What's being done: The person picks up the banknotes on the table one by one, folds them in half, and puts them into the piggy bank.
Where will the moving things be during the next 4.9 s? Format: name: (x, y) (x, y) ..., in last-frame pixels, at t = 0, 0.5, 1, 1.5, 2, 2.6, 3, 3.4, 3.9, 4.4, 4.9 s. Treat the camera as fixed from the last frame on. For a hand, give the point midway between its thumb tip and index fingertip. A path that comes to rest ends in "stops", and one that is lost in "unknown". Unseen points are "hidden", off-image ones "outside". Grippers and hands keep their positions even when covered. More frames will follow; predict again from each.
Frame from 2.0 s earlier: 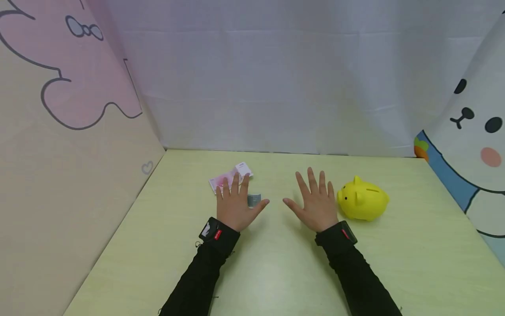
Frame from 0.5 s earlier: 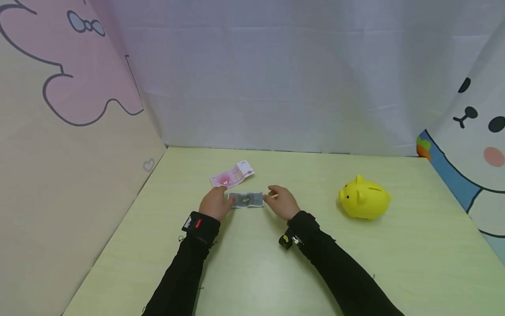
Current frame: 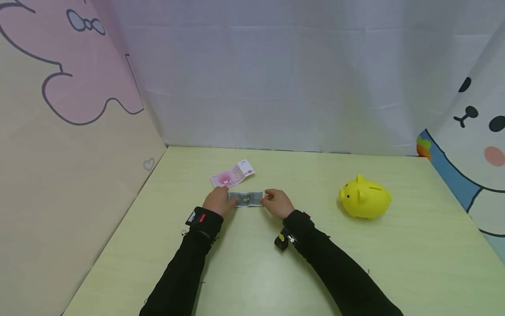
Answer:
gray-green banknote: (246, 199) (246, 201) (249, 200) (253, 196) (265, 193) (281, 188) (287, 185) (286, 187) (286, 187) (284, 190) (283, 190)
left hand: (232, 198) (234, 195) (233, 190) (237, 189) (247, 188) (260, 185) (268, 184) (269, 185) (275, 188) (282, 191) (285, 193)
right hand: (262, 196) (262, 197) (264, 198) (270, 197) (282, 195) (300, 189) (304, 187) (303, 187) (297, 188) (288, 193) (285, 193)

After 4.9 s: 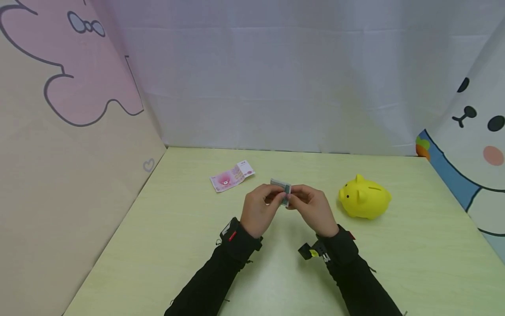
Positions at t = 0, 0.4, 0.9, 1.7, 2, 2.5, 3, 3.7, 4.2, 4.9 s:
left hand: (285, 193) (286, 193) (285, 192) (281, 189) (273, 181) (280, 189) (279, 190) (278, 190) (271, 183) (278, 186)

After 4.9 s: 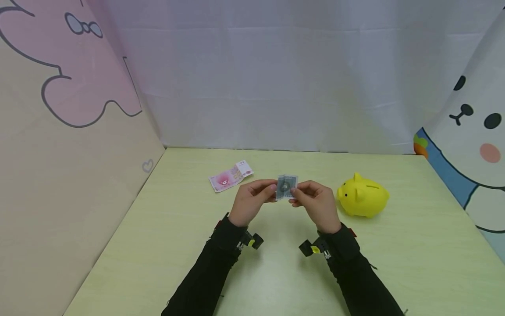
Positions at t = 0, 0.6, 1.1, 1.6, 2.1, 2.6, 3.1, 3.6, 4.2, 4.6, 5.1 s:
right hand: (291, 189) (287, 193) (284, 196) (283, 195) (284, 191) (285, 193) (285, 194) (288, 190) (287, 191) (284, 193) (283, 196)

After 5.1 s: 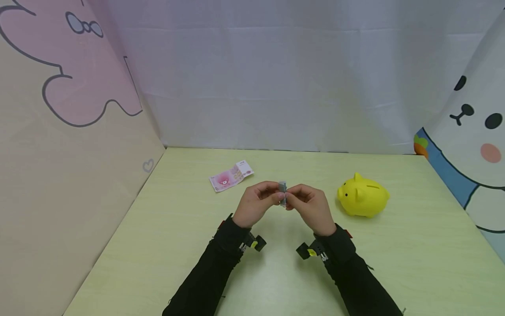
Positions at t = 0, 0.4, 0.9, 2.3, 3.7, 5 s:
yellow piggy bank: (363, 197) (363, 197) (363, 197) (363, 197) (363, 197) (344, 201)
right hand: (283, 195) (283, 194) (279, 198) (280, 197) (364, 186) (345, 197)

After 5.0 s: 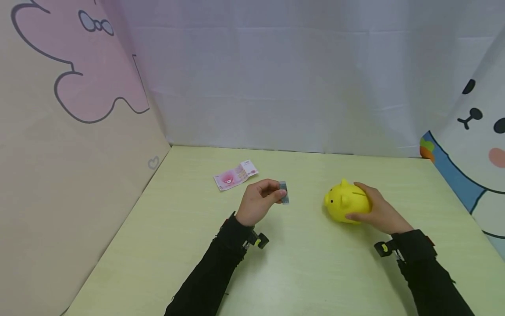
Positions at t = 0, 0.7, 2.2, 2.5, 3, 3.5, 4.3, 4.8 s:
yellow piggy bank: (349, 203) (326, 207) (280, 217) stops
left hand: (284, 192) (284, 192) (286, 194) (287, 196) (287, 198) (287, 201) (294, 200) (289, 202)
right hand: (350, 199) (327, 205) (280, 215) stops

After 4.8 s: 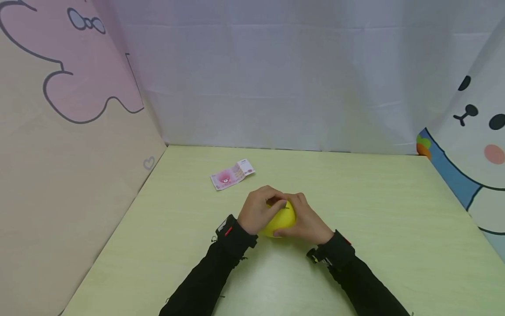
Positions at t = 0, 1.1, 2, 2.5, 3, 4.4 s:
left hand: (286, 201) (283, 210) (283, 210) (283, 210) (280, 210) (223, 167)

